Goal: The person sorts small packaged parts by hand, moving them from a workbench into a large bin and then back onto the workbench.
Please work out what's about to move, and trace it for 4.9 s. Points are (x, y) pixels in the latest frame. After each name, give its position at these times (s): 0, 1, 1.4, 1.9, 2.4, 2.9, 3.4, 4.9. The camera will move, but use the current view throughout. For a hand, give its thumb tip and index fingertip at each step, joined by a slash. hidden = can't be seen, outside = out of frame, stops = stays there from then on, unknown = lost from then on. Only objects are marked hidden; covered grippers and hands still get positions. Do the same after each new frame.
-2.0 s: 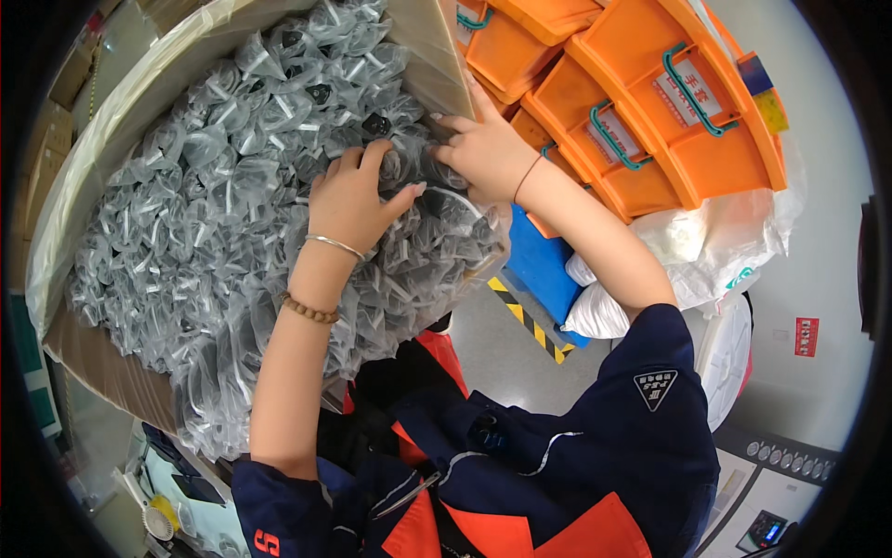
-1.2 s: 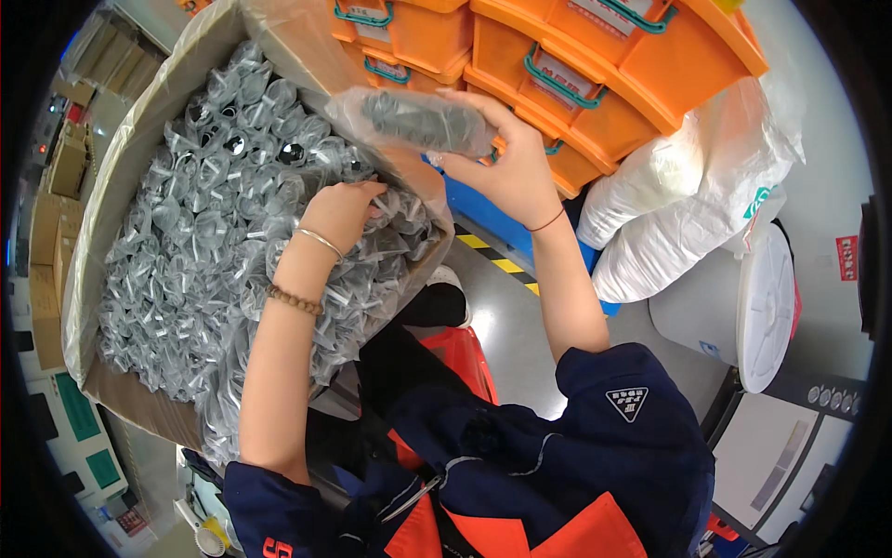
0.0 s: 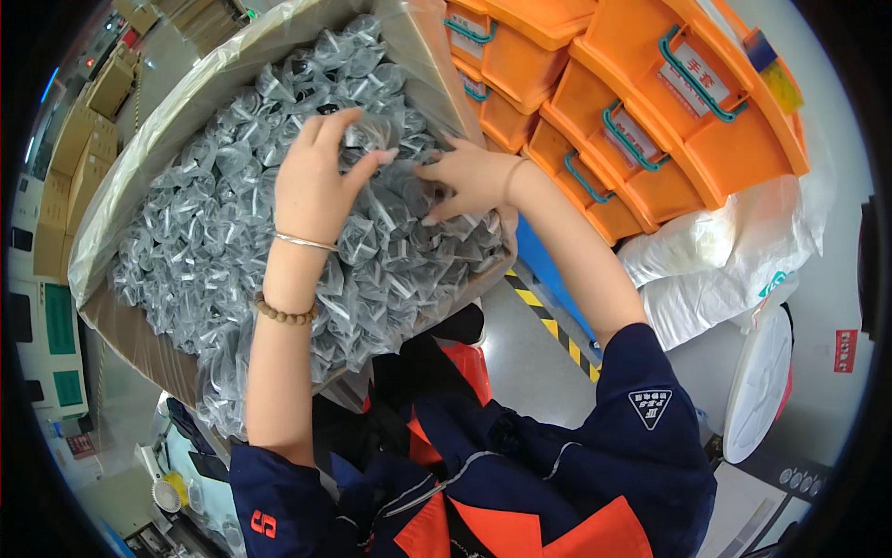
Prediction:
dark part in clear bag: hidden hidden hidden (227, 547) (238, 549) (305, 549) (325, 557) (269, 519)
dark part in clear bag: hidden hidden hidden (214, 532) (224, 536) (291, 540) (293, 535) hidden
dark part in clear bag: hidden hidden hidden hidden (224, 516) (224, 516) (230, 524) (254, 255)
left hand: (376, 154)/(355, 114) (308, 260)/(290, 217) (212, 465)/(222, 442) (259, 534)/(271, 534) (279, 539)/(292, 540) outside (292, 557)/outside (288, 519)/(260, 524)
right hand: (437, 222)/(415, 168) (487, 172)/(439, 164) (399, 188)/(411, 170) (231, 193)/(219, 173) (242, 540)/(209, 521) (318, 539)/(297, 545) (245, 545)/(236, 541) (245, 320)/(217, 260)

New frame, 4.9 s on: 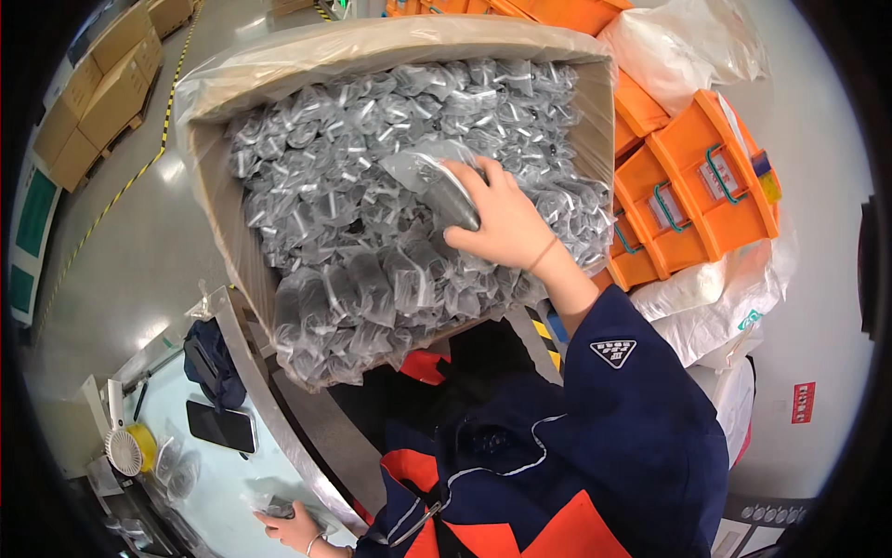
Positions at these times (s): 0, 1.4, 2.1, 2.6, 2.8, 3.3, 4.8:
dark part in clear bag: (440, 188) (401, 249) hidden hidden hidden hidden hidden
dark part in clear bag: hidden hidden (209, 516) (188, 483) (213, 478) (298, 549) (247, 483)
bunch of dark parts in clear bags: (176, 467) (176, 467) (176, 467) (176, 467) (176, 467) (187, 467) (352, 283)
left hand: (293, 507)/(251, 511) (425, 278)/(384, 215) (192, 534)/(197, 542) (178, 459)/(158, 469) (219, 478)/(192, 472) (290, 548)/outside (273, 483)/(225, 488)
right hand: (452, 233)/(449, 167) (432, 252)/(424, 220) (444, 251)/(432, 204) (236, 345)/(210, 330) (192, 443)/(171, 433) (213, 474)/(169, 454) (321, 262)/(341, 260)

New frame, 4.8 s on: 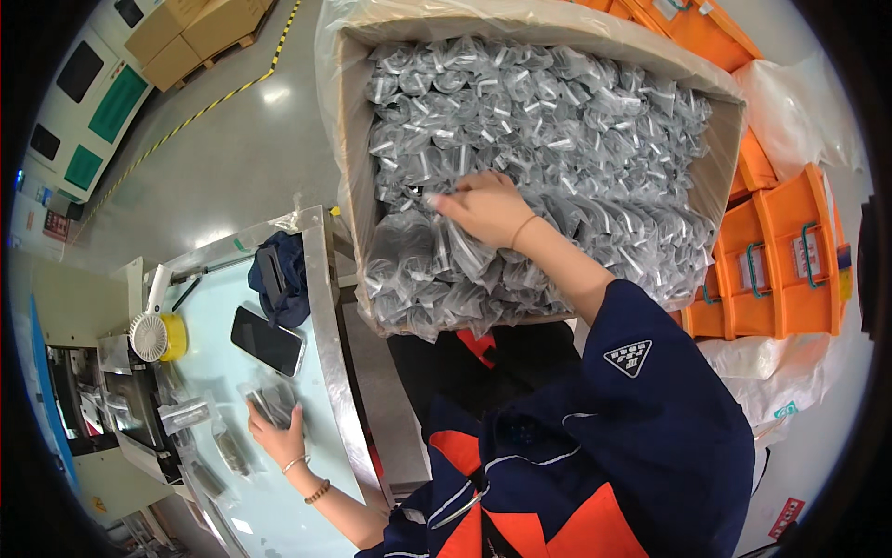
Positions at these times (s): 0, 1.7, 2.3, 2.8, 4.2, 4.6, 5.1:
dark part in clear bag: (230, 449) (236, 450) (236, 471) (222, 474) (422, 175) hidden hidden
dark part in clear bag: (208, 478) (208, 478) (208, 478) (208, 482) (397, 161) hidden hidden
bunch of dark parts in clear bags: hidden (212, 410) (212, 410) (206, 408) (524, 347) (503, 358) (514, 201)
left hand: (298, 411)/(245, 401) (215, 420)/(201, 446) (244, 467)/(226, 472) (233, 471)/(206, 486) (420, 212)/(382, 151) (427, 209)/(393, 157) (410, 186)/(396, 177)
right hand: (438, 207)/(454, 212) (409, 231)/(405, 198) (223, 409)/(195, 404) (219, 428)/(196, 400) (547, 399)/(522, 305) (531, 408)/(503, 312) (520, 254)/(509, 169)

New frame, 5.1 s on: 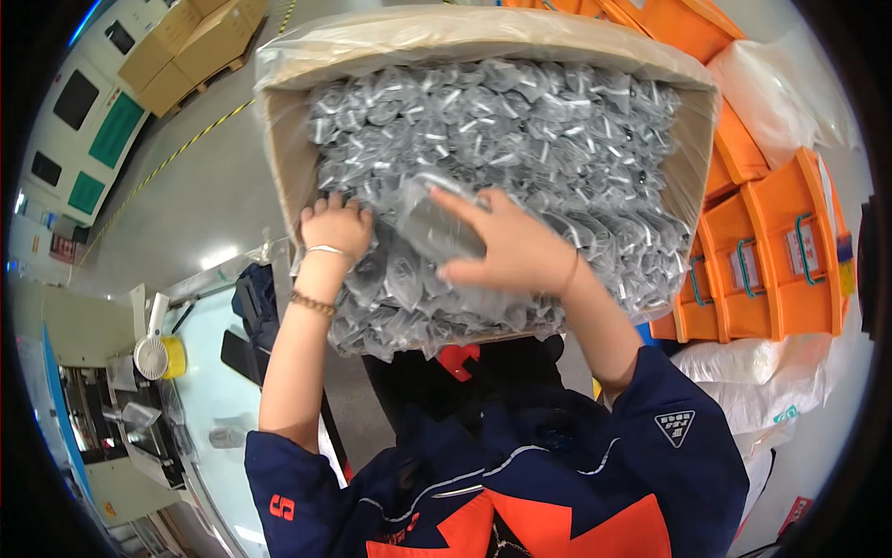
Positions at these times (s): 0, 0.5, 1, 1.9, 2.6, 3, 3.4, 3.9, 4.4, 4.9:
bunch of dark parts in clear bags: (443, 226) (372, 237) (377, 232) hidden hidden hidden hidden hidden hidden hidden
dark part in clear bag: (230, 437) (230, 437) (230, 437) (248, 479) (253, 487) (259, 513) (261, 512) (262, 509) (245, 489) (250, 462)
dark part in clear bag: hidden hidden hidden (197, 430) (210, 473) (220, 517) (220, 517) (220, 517) (249, 485) (250, 428)
dark part in clear bag: hidden (204, 389) (204, 389) (204, 389) (195, 436) (242, 486) (242, 486) (242, 486) (242, 486) (281, 443)
bunch of dark parts in clear bags: hidden hidden hidden hidden (172, 408) (189, 415) (185, 401) (214, 418) (233, 450) (256, 393)
left hand: (364, 213)/(354, 204) (234, 286)/(257, 259) (237, 350)/(251, 332) (262, 478)/(240, 482) (269, 483)/(246, 487) (261, 488)/(247, 500) (266, 490)/(248, 503) (272, 487)/(241, 504) (257, 491)/(236, 496) (246, 477)/(242, 441)
right hand: (449, 279)/(439, 193) (371, 259)/(374, 210) (377, 238)/(391, 205) (243, 370)/(210, 358) (202, 437)/(189, 421) (197, 423)/(181, 416) (195, 406)/(173, 402) (230, 432)/(199, 408) (234, 467)/(225, 428) (240, 374)/(237, 391)

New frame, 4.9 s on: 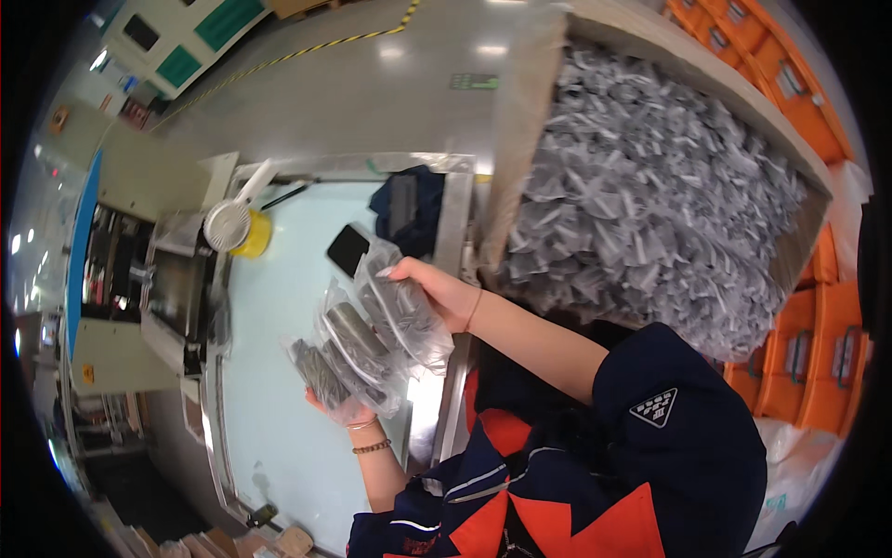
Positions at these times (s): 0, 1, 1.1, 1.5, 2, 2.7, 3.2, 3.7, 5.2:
dark part in clear bag: (321, 377) (467, 287) (480, 280) (718, 224) (723, 220) hidden hidden hidden hidden
dark part in clear bag: (354, 339) (530, 283) (544, 275) (750, 233) (739, 225) hidden hidden hidden hidden
dark part in clear bag: (365, 365) (496, 326) (508, 321) (714, 251) (726, 238) hidden hidden hidden hidden
bunch of dark parts in clear bags: (400, 300) (634, 209) (627, 207) hidden hidden hidden hidden hidden hidden
dark part in clear bag: hidden hidden hidden hidden hidden (247, 390) (247, 390) (258, 376) (358, 399)
dark part in clear bag: hidden hidden hidden hidden hidden (295, 270) (295, 270) (295, 270) (256, 347)
left hand: (304, 392)/(316, 350) (427, 296)/(467, 248) (432, 293)/(472, 246) (642, 225)/(678, 212) (699, 204)/(726, 233) (620, 314)/(625, 340) (288, 350)/(264, 351) (268, 374)/(241, 373) (381, 409)/(327, 383)
right hand: (389, 272)/(372, 291) (639, 215)/(649, 186) (637, 207)/(641, 191) (766, 200)/(736, 179) (744, 218)/(725, 210) (687, 232)/(691, 207) (730, 207)/(744, 182) (312, 269)/(292, 236) (305, 364)/(261, 319)

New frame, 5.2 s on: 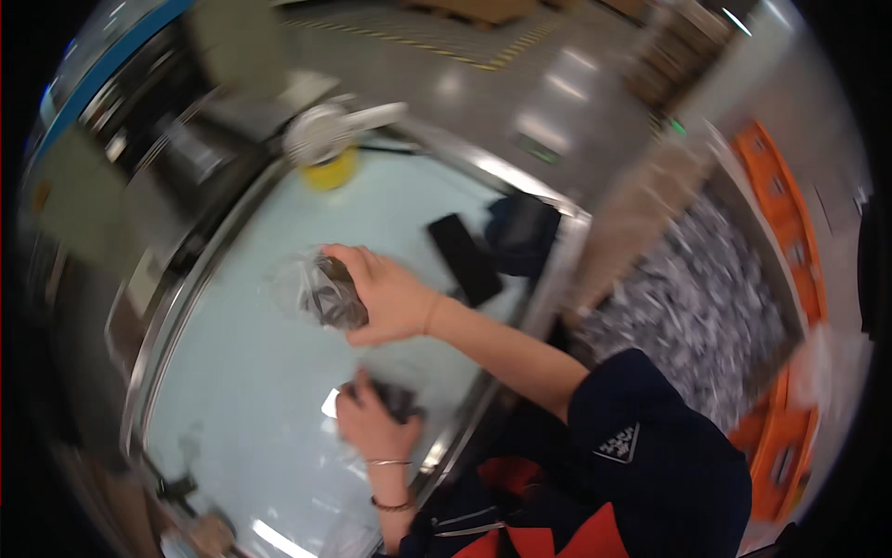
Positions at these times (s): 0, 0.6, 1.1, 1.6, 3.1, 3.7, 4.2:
dark part in clear bag: (386, 398) (497, 323) (677, 355) (764, 386) hidden hidden hidden
dark part in clear bag: (323, 289) (750, 347) hidden hidden hidden hidden hidden
left hand: (408, 416)/(358, 368) (502, 360)/(477, 281) (687, 387)/(663, 322) (762, 369)/(765, 384) (598, 416)/(586, 438) (184, 521)/(150, 539) (218, 537)/(183, 527)
right hand: (357, 337)/(330, 259) (736, 362)/(747, 356) (727, 349)/(720, 348) (766, 399)/(776, 378) (767, 470)/(784, 419) (631, 410)/(615, 382) (583, 422)/(562, 394)

